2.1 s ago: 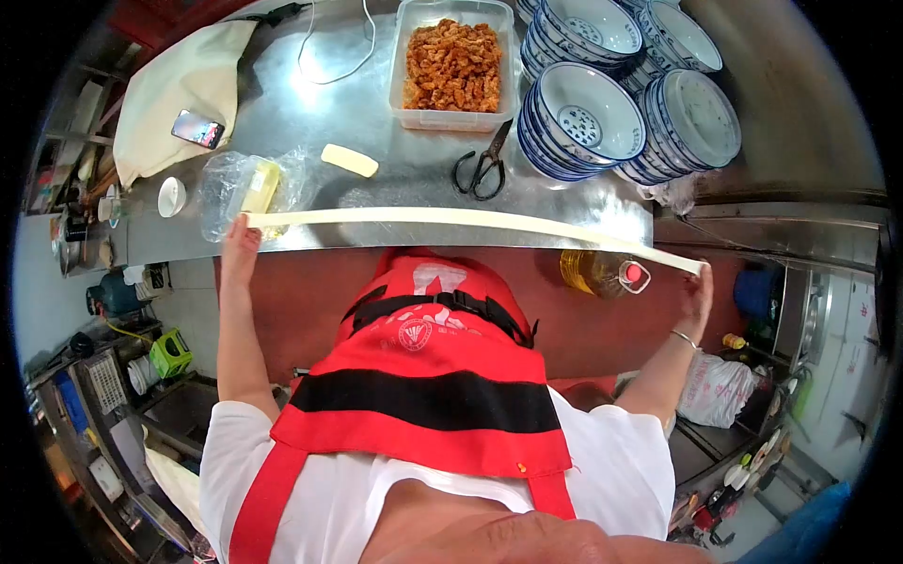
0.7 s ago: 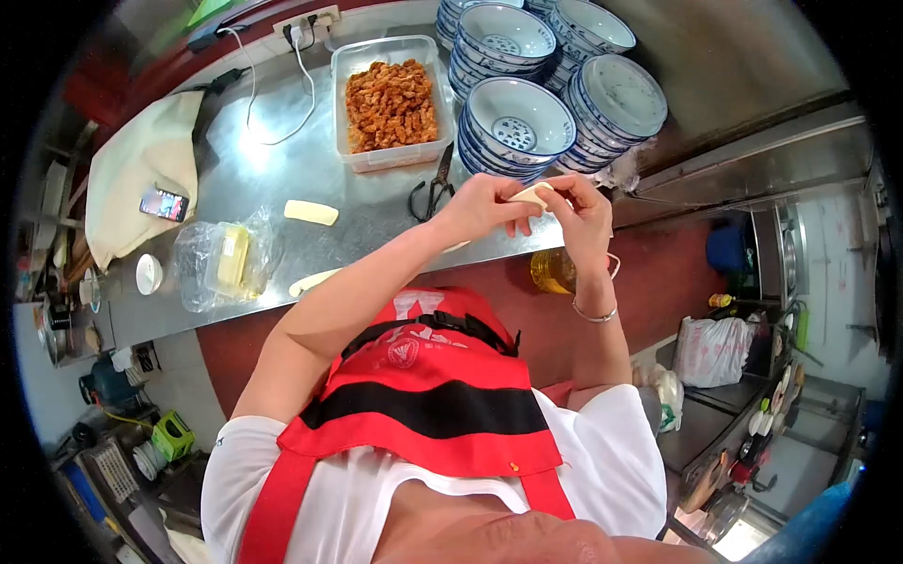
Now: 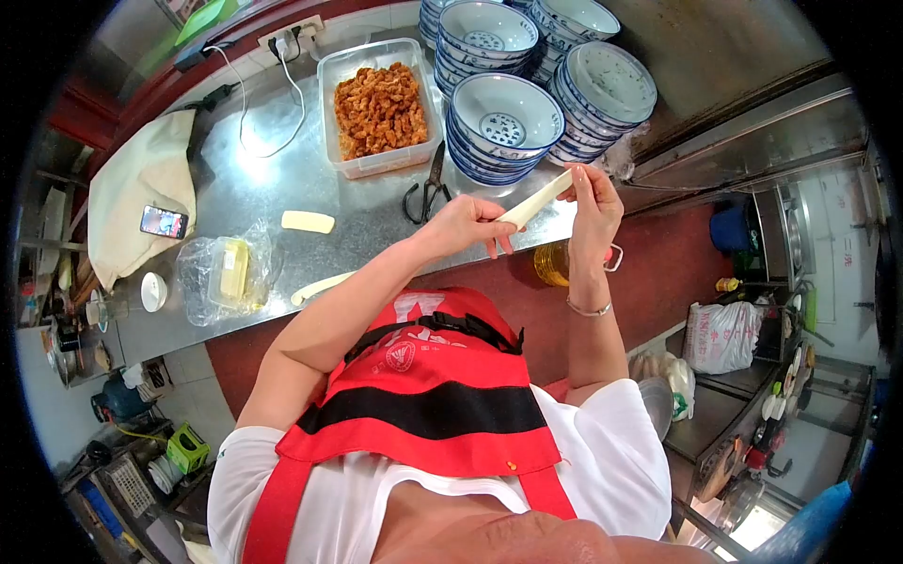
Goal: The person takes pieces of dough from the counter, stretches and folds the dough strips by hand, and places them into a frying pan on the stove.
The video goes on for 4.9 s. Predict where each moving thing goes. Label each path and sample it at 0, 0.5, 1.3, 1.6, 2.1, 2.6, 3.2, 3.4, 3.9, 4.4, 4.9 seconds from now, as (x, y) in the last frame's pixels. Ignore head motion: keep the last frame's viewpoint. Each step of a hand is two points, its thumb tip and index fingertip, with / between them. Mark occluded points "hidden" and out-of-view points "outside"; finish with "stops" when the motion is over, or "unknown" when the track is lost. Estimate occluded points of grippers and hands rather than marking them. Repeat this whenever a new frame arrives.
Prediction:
pale dough strip: (522, 213) (523, 216) (527, 234) (527, 236) (448, 255) (416, 267) (303, 288) (343, 286) (341, 279) (359, 284) (313, 260)
left hand: (514, 228)/(515, 233) (521, 238)/(521, 241) (526, 252)/(531, 256) (524, 253)/(530, 256) (419, 257)/(419, 239) (300, 299)/(286, 290) (282, 288)/(284, 286) (275, 281)/(277, 274) (295, 255)/(301, 250) (310, 254)/(325, 251) (252, 240)/(267, 230)
right hand: (579, 168)/(570, 165) (589, 162)/(575, 161) (593, 148)/(584, 150) (600, 149)/(590, 149) (579, 195)/(577, 199) (583, 207)/(581, 209) (309, 284)/(297, 263) (282, 289)/(282, 286) (278, 251)/(281, 251) (285, 210)/(284, 222) (319, 265)/(315, 269)

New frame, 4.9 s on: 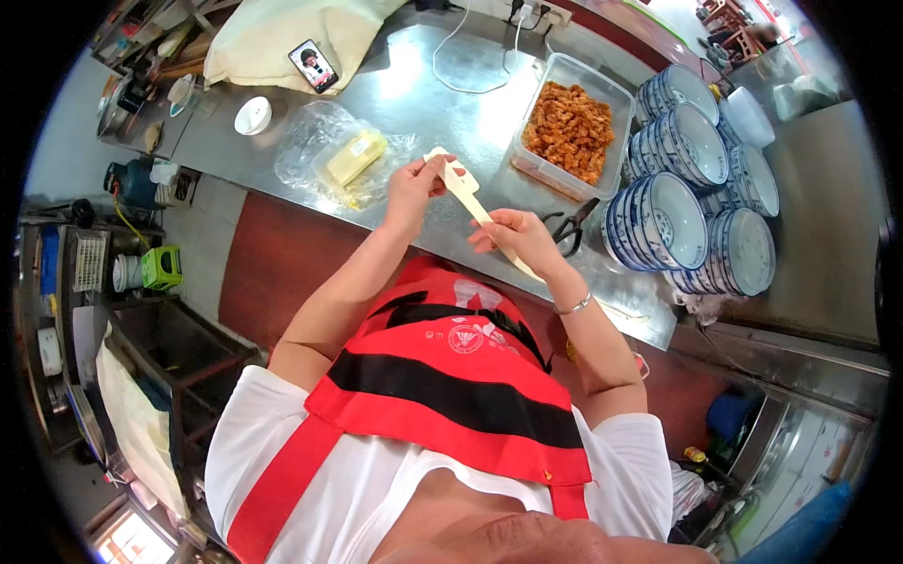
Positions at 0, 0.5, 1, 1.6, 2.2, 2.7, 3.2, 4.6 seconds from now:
pale dough strip: (483, 219) (531, 253) (489, 280) (279, 505) outside outside outside hidden
left hand: (442, 157)/(455, 159) (468, 180)/(511, 193) (499, 328)/(526, 311) outside/(244, 551) outside outside outside (265, 555)/(266, 549)
right hand: (487, 228)/(475, 226) (510, 181)/(486, 158) (477, 85)/(450, 54) (181, 399)/(176, 396) outside outside outside (286, 504)/(283, 498)

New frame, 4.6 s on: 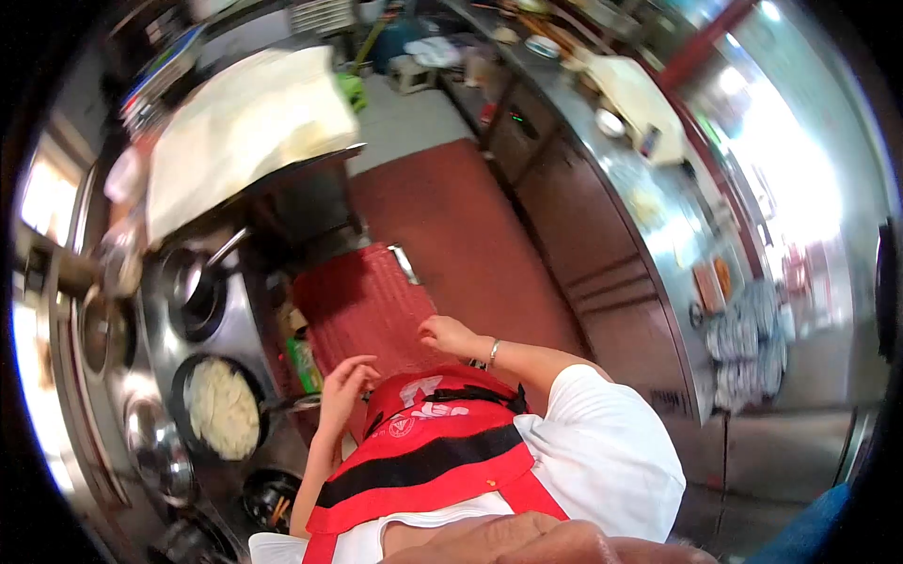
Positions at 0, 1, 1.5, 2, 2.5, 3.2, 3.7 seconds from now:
pale dough strip: (688, 249) (688, 249) (685, 239) (688, 239) (720, 262) (715, 321) (762, 315)
left hand: (364, 367)/(373, 359) (645, 250)/(644, 255) (648, 211)/(647, 216) (663, 227)/(662, 233) (699, 255)/(700, 264) (684, 264)/(681, 264) (727, 219)/(723, 217)
right hand: (423, 340)/(422, 332) (689, 265)/(683, 274) (685, 255)/(681, 259) (692, 249)/(689, 252) (725, 269)/(722, 267) (727, 381)/(726, 383) (768, 406)/(766, 404)

